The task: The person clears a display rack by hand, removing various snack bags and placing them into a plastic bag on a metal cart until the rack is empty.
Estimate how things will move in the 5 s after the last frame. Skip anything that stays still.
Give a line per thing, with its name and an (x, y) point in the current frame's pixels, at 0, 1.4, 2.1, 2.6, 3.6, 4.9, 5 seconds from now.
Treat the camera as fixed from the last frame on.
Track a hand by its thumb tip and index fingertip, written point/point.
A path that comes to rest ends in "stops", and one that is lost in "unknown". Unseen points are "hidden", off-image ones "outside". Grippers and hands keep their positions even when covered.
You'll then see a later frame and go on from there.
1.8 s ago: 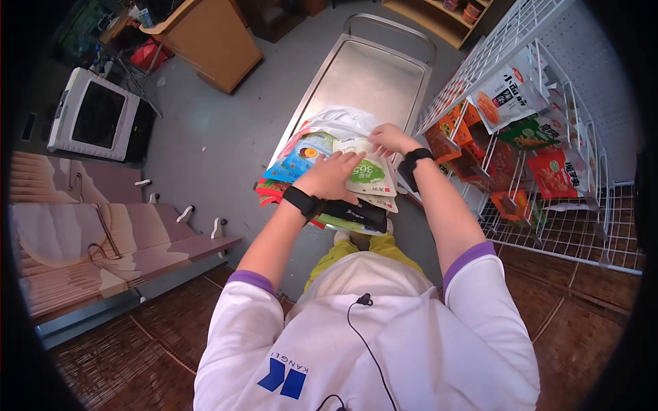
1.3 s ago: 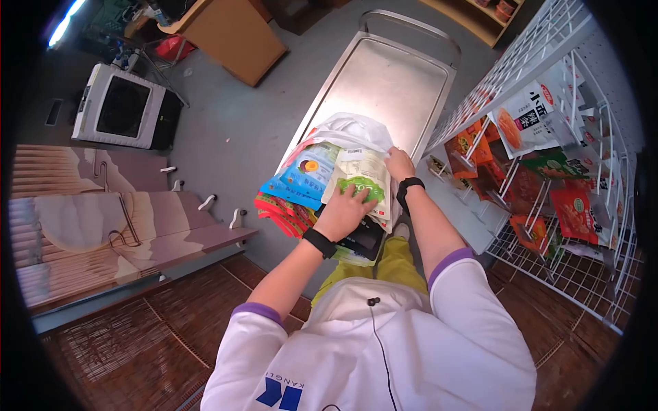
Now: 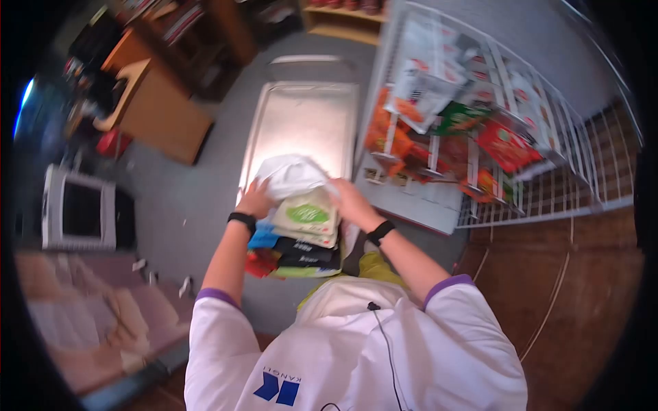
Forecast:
white plastic shopping bag: (292, 180) (308, 185) (308, 185) (308, 185) (296, 181) stops
white beef jerky bags: hidden (544, 187) (538, 164) (543, 157) (409, 224) (301, 204) (304, 205)
left hand: (267, 206)/(273, 203) (270, 245)/(269, 232) (314, 228)/(316, 213) (338, 219)/(338, 206) (258, 190)/(263, 181) (284, 185)/(284, 170) (281, 195)/(277, 184)
right hand: (333, 198)/(332, 181) (550, 182)/(557, 179) (563, 149)/(568, 131) (560, 166)/(559, 155) (447, 213)/(444, 212) (330, 217)/(320, 210) (334, 218)/(326, 213)

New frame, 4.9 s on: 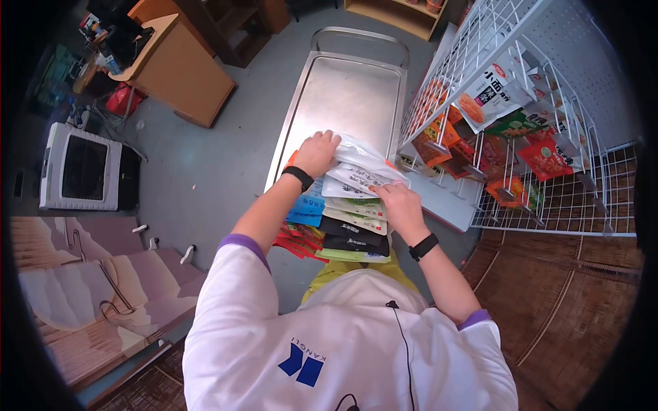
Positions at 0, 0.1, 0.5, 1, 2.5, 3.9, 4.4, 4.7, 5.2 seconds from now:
white plastic shopping bag: (352, 156) (348, 154) (343, 157) (360, 161) (349, 159) (349, 159) (349, 159) (339, 158) (370, 173)
red and white konjac snack bags: (548, 154) (548, 154) (548, 154) (548, 154) (542, 142) (549, 163) (540, 203) (508, 220) (314, 153)
left hand: (334, 158)/(336, 142) (330, 169)/(326, 156) (334, 174)/(331, 167) (334, 182)/(334, 171) (303, 234)/(303, 227) (307, 220)/(306, 214) (299, 204)/(293, 197) (299, 181)/(299, 162) (295, 162)/(295, 159)
right hand: (387, 200)/(378, 191) (390, 201)/(383, 194) (398, 210)/(392, 205) (398, 211)/(390, 203) (571, 134)/(567, 128) (568, 168)/(569, 160) (562, 196)/(561, 188) (529, 209)/(529, 197) (346, 177)/(342, 170)

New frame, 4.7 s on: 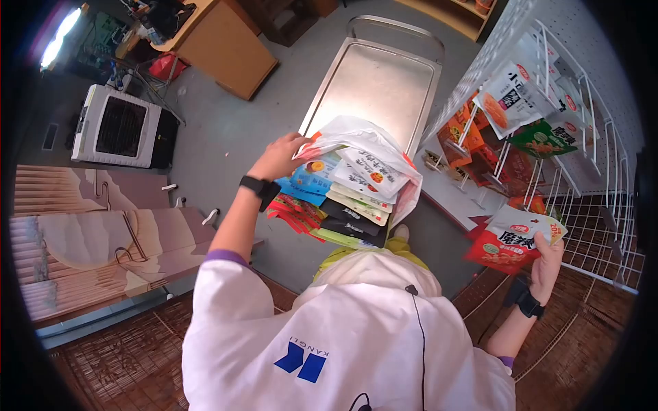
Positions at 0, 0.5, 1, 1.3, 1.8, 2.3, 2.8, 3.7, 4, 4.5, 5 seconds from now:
white plastic shopping bag: (358, 144) (389, 164) (348, 134) (350, 139) (370, 141) (381, 143) (381, 143) (381, 143) (381, 143) (363, 141) (379, 144)
red and white konjac snack bags: (514, 239) (314, 134) (306, 164) (304, 163) (326, 168) stops
green and white konjac snack bags: (545, 136) (545, 136) (545, 136) (545, 136) (545, 136) (545, 136) (548, 116) (553, 151) (553, 138) (524, 191) (445, 183)
left hand: (306, 160)/(310, 142) (313, 142)/(314, 139) (298, 136)/(300, 132) (294, 142)/(298, 136) (303, 151)/(305, 143) (280, 156)/(278, 143) (286, 211)/(283, 204) (307, 197)/(308, 193) (304, 197)/(303, 193) (306, 163)/(307, 155) (363, 150)/(371, 140)
right hand: (538, 233)/(542, 220) (343, 161)/(339, 153) (323, 185)/(317, 180) (320, 170)/(320, 165) (368, 182)/(362, 160) (563, 164)/(581, 156) (595, 118)/(592, 111) (596, 178)/(585, 153) (568, 158)/(573, 147) (566, 187)/(568, 175) (474, 188)/(474, 177)

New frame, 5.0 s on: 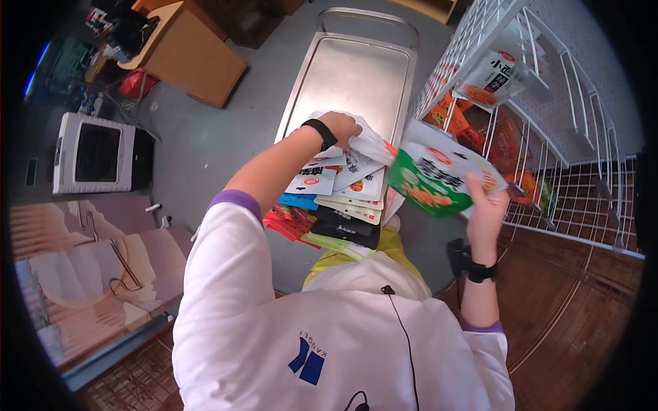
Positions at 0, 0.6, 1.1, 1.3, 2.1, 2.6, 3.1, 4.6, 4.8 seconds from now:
white plastic shopping bag: (362, 139) (374, 142) (368, 136) (365, 133) (365, 132) (365, 132) (365, 132) (321, 129) (306, 139)
green and white konjac snack bags: (440, 175) (353, 168) (362, 165) (372, 161) (359, 161) stops
white gluten snack bags: (491, 78) (491, 78) (491, 78) (491, 78) (496, 66) (495, 48) (495, 55) (379, 126) (271, 105)
left hand: (347, 147)/(353, 136) (360, 124)/(363, 122) (362, 134)/(363, 132) (353, 152)/(362, 137) (289, 232)/(288, 225) (298, 246)/(298, 241) (298, 230)/(299, 225) (296, 139)/(292, 136) (286, 130)/(289, 120)
right hand: (470, 177)/(468, 165) (360, 196)/(342, 188) (388, 182)/(377, 173) (409, 185)/(396, 169) (519, 47)/(533, 47) (514, 41)/(517, 33) (518, 46)/(513, 40) (408, 84)/(399, 65) (286, 133)/(263, 126)

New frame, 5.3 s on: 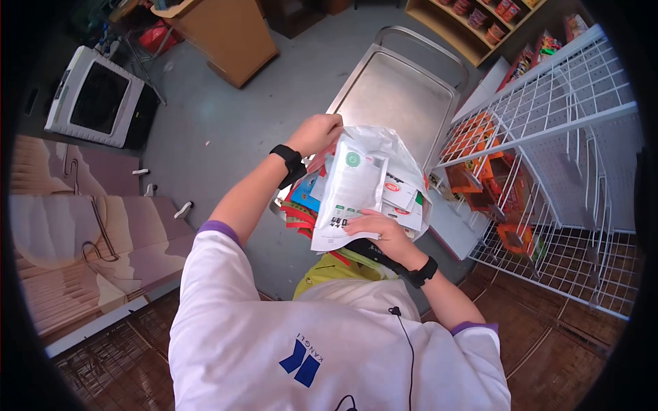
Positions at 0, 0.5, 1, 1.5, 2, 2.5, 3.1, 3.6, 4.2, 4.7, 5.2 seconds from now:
white plastic shopping bag: (378, 147) (386, 148) (395, 144) (404, 156) (409, 164) (399, 155) (416, 153) (386, 148) stops
white gluten snack bags: (350, 193) (349, 196) (363, 189) (356, 182) (359, 180) (348, 186) stops
orange snack bags: (471, 154) (471, 154) (471, 154) (471, 154) (471, 154) (471, 154) (471, 154) (471, 154) (474, 154) (472, 172) (471, 169)
left hand: (340, 130)/(336, 130) (339, 133)/(347, 131) (347, 131)/(367, 124) (345, 142)/(366, 135) (353, 148)/(364, 144) (364, 151)/(373, 151) (386, 138)/(405, 138) (371, 192)/(390, 176) (345, 326)/(348, 320) (352, 307)/(354, 300) (344, 309)/(344, 302)
right hand: (359, 240)/(350, 234) (359, 232)/(354, 229) (372, 216)/(367, 213) (363, 175)/(355, 166) (358, 173)/(351, 158) (425, 190)/(428, 174) (437, 198)/(439, 193) (503, 185)/(503, 181) (484, 151)/(484, 147) (481, 166)/(479, 160) (474, 170)/(475, 156)

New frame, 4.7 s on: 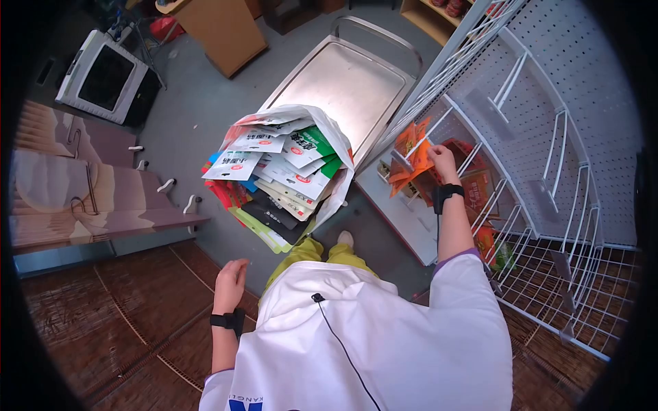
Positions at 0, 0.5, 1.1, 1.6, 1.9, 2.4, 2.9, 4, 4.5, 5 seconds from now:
white plastic shopping bag: (300, 121) (300, 121) (300, 121) (300, 121) (300, 121) (300, 121) (299, 130) (320, 131) (313, 132) (309, 130)
orange snack bags: (411, 156) (409, 152) (398, 170) (402, 183) (394, 189) (381, 212) (335, 231) (310, 153) (304, 173) (304, 173)
left hand: (242, 268)/(245, 262) (238, 271)/(239, 264) (234, 266)/(236, 260) (220, 254)/(221, 246) (210, 233)/(212, 225) (213, 151)/(218, 142) (303, 152)/(307, 152) (299, 112)/(316, 115) (278, 148)/(293, 142) (203, 228)/(206, 219)
right hand: (426, 151)/(427, 147) (416, 156)/(421, 141) (407, 166)/(406, 166) (406, 179)/(415, 178) (406, 182)/(404, 188) (388, 214)/(391, 215) (350, 260)/(359, 263) (312, 183)/(310, 178) (320, 213)/(331, 196) (473, 175)/(476, 171)

